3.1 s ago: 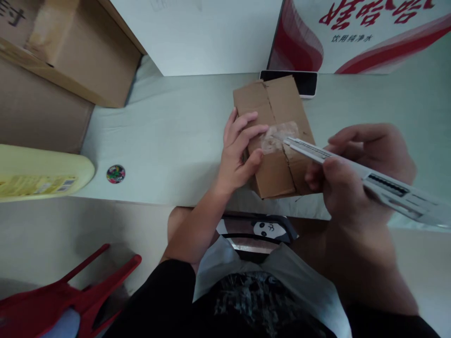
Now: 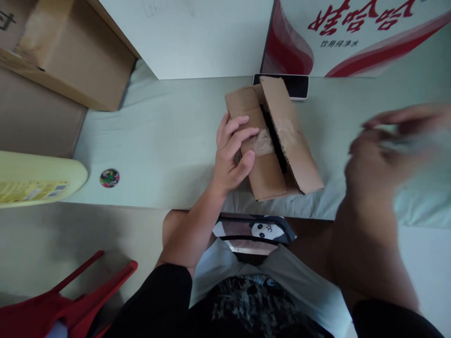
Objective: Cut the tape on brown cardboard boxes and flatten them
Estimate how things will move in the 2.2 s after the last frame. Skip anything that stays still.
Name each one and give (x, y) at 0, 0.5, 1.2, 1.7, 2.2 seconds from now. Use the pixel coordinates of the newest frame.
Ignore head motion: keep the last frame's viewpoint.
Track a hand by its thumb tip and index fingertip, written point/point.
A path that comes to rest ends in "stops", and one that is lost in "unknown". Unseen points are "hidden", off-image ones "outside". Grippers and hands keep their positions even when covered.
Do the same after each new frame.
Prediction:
brown cardboard box with taped flaps: (271, 139) (274, 138) (258, 142) (239, 137) (245, 123)
white utility knife: (405, 144) (310, 134) (333, 143) stops
left hand: (253, 160)/(260, 132) (258, 152)/(259, 134) (252, 159)/(229, 131) (236, 154)/(220, 123) (199, 126)/(206, 137)
right hand: (341, 134)/(341, 129) (314, 147)/(306, 134) (286, 163)/(278, 136) (284, 151)/(277, 137) (312, 146)/(283, 142)

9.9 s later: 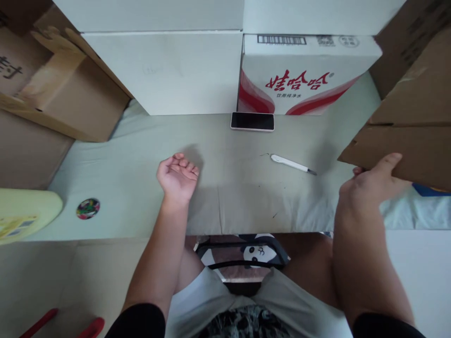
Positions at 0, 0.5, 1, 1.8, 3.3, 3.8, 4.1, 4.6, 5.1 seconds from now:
brown cardboard box with taped flaps: (407, 127) (406, 75) (377, 74) (338, 104) stops
taped brown cardboard box with handle tabs: (78, 92) (78, 92) (78, 92) (78, 92) (95, 111) (95, 125) (153, 145) (166, 162) (187, 149)
open brown cardboard box with handle tabs: hidden hidden hidden (19, 70) hidden hidden (66, 102) (109, 110) (109, 110)
left hand: (172, 153)/(177, 159) (173, 154)/(178, 158) (168, 154)/(174, 158) (98, 175)/(100, 182) (78, 184)/(62, 190) outside outside (114, 156)/(120, 162) (150, 153)/(153, 158)
right hand: (391, 156)/(398, 143) (384, 109)/(403, 84) (355, 118)/(373, 100) (163, 145)/(143, 136) (40, 67)/(64, 36) (61, 85)/(72, 79) (111, 107)/(106, 105) (219, 157)/(192, 142) (240, 180)/(225, 187)

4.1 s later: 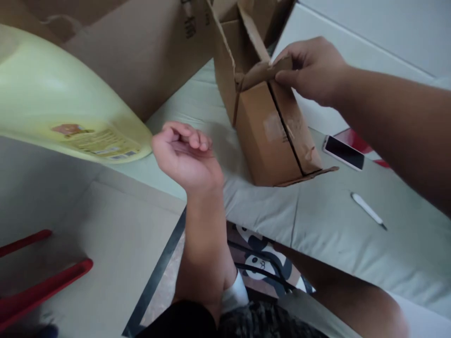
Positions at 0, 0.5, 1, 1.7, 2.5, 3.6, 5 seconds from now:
taped brown cardboard box with handle tabs: (275, 130) (316, 158) (336, 155) (387, 211) (379, 216) (381, 209) (407, 224)
open brown cardboard box with handle tabs: (236, 52) (253, 79) stops
left hand: (165, 127)/(188, 138) (273, 129)/(278, 137) (301, 141)/(301, 148) (386, 175)/(369, 182) (371, 179)/(344, 186) (391, 176)/(356, 180) (432, 222)/(366, 224)
right hand: (278, 79)/(272, 74) (381, 180)/(377, 157) (381, 209)/(372, 210) outside/(429, 257) (440, 261)/(414, 234) (424, 254)/(395, 241) (443, 244)/outside

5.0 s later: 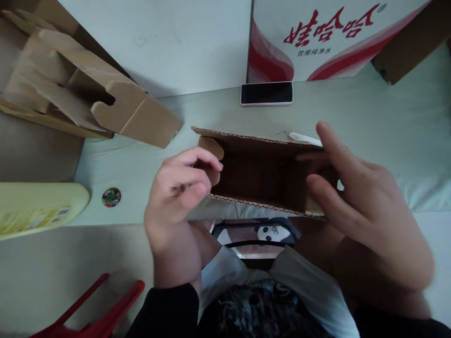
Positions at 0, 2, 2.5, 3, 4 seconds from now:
taped brown cardboard box with handle tabs: (261, 174) (238, 150) (257, 120) (269, 121) (259, 136)
left hand: (209, 185)/(210, 198) (189, 145)/(192, 142) (202, 137)/(202, 144) (232, 144)/(233, 150) (247, 162)/(254, 144)
right hand: (310, 175)/(305, 125) (291, 143)/(273, 131) unknown

